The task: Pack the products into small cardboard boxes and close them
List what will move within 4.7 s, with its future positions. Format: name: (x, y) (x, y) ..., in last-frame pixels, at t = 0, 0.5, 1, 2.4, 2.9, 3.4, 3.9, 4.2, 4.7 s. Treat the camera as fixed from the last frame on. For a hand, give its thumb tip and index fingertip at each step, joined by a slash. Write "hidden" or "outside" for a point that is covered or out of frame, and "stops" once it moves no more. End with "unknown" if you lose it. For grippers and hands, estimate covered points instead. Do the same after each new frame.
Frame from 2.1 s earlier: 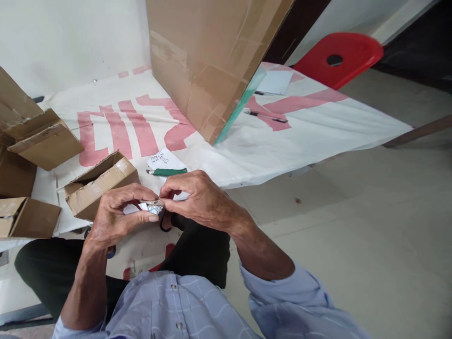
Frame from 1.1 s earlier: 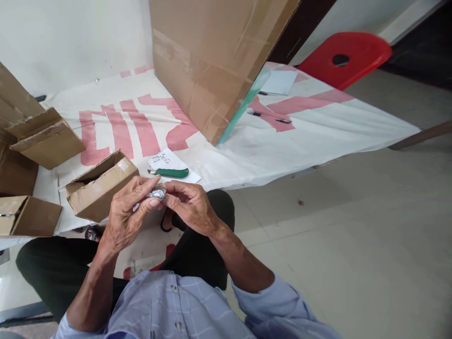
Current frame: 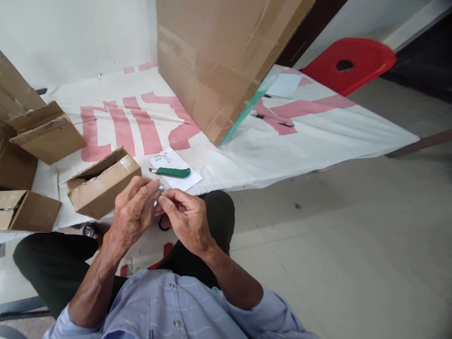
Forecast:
crumpled wad of tape: (160, 193) (163, 193) (163, 196) (154, 183) (150, 182) (162, 181) (200, 154) (204, 155) (197, 161)
left hand: (158, 195)/(169, 185) (163, 203)/(164, 195) (165, 203)/(165, 195) (153, 187)/(154, 185) (149, 186)/(147, 189) (160, 195)/(166, 179) (124, 206)/(129, 200) (74, 201)/(73, 197) (71, 196)/(75, 184)
right hand: (157, 194)/(160, 205) (163, 192)/(163, 201) (159, 193)/(164, 203) (156, 184)/(154, 191) (156, 184)/(146, 188) (157, 183)/(151, 189) (198, 153)/(198, 158) (207, 148)/(208, 154) (124, 178)/(120, 169)

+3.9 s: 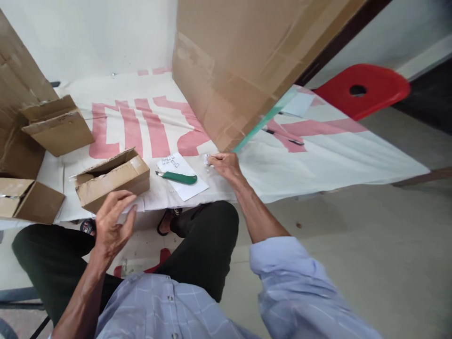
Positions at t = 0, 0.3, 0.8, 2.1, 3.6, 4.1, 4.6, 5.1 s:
small open cardboard box: (112, 180) (111, 185) (110, 183) (122, 210) (127, 207) (129, 203) (134, 205) (133, 204)
green utility knife: (179, 177) (179, 177) (179, 177) (179, 177) (174, 169) (131, 189) (139, 189) (126, 200)
blue snack pouch: hidden hidden hidden (98, 217) (98, 217) (98, 217) (98, 217) (115, 212)
left hand: (131, 206)/(137, 200) (81, 195)/(79, 190) (77, 189)/(82, 178) (105, 227)/(98, 185) (96, 208)/(94, 183) (101, 208)/(96, 184) (114, 218)/(100, 187) (119, 222)/(101, 185)
right hand: (206, 159)/(206, 165) (215, 156)/(216, 162) (131, 177)/(128, 167) (128, 251)/(125, 253) (175, 175)/(170, 172) (133, 191)/(140, 192) (136, 192)/(140, 191) (138, 197)/(131, 198)

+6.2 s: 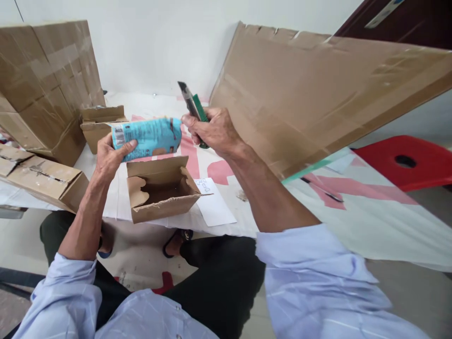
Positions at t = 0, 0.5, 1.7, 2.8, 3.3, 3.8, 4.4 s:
green utility knife: (195, 108) (152, 146) (192, 114) (210, 186) (243, 207) stops
blue snack pouch: (147, 137) (135, 162) (139, 148) (130, 156) (181, 153) (249, 180) hidden
left hand: (136, 142)/(130, 137) (134, 174)/(132, 171) (125, 153)/(131, 148) (100, 158)/(103, 157) (131, 163)/(134, 161) (163, 200)/(152, 202) (196, 200)/(180, 194)
right hand: (175, 120)/(193, 127) (154, 153)/(159, 157) (170, 128)/(187, 134) (203, 189)/(213, 192) (219, 141)/(193, 144) (265, 128)/(239, 147) (207, 193)/(204, 206)

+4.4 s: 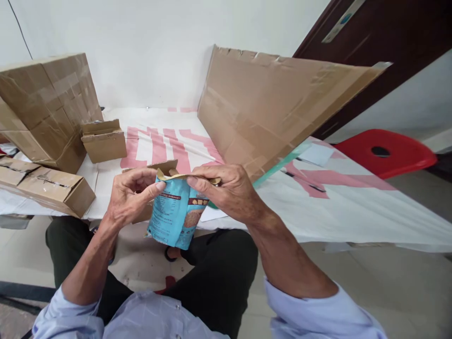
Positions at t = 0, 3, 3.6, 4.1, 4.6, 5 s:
blue snack pouch: (178, 211) (205, 279) (183, 240) (183, 223) (191, 249) (199, 243)
left hand: (173, 185)/(165, 184) (194, 257)/(218, 253) (183, 216)/(171, 228) (180, 207)/(177, 220) (190, 223)/(181, 232) (195, 225)/(189, 234)
right hand: (182, 180)/(185, 193) (209, 255)/(194, 267) (186, 220)/(190, 234) (189, 208)/(187, 221) (205, 224)/(202, 241) (207, 225)/(203, 239)

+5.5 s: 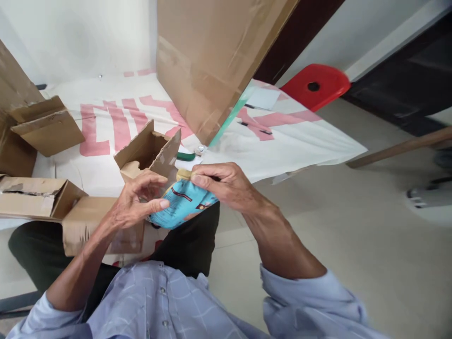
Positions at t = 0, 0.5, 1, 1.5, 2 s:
blue snack pouch: (182, 201) (174, 179) (159, 177) (152, 175) (139, 180)
left hand: (173, 208)/(169, 188) (161, 209)/(157, 181) (123, 189)/(134, 179) (135, 200)/(123, 161) (112, 194)/(110, 181)
right hand: (187, 178)/(202, 193) (198, 140)/(201, 155) (181, 146)/(185, 156) (178, 153)/(181, 159) (171, 166)/(172, 171)

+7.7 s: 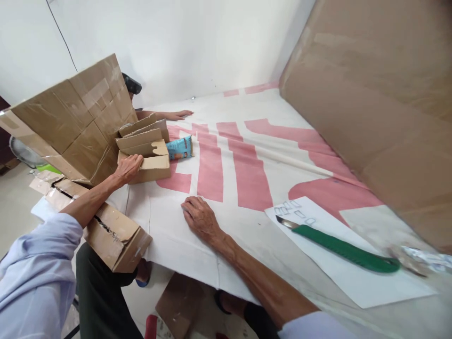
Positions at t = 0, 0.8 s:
right hand: (187, 210)/(181, 210) (177, 152)/(184, 144)

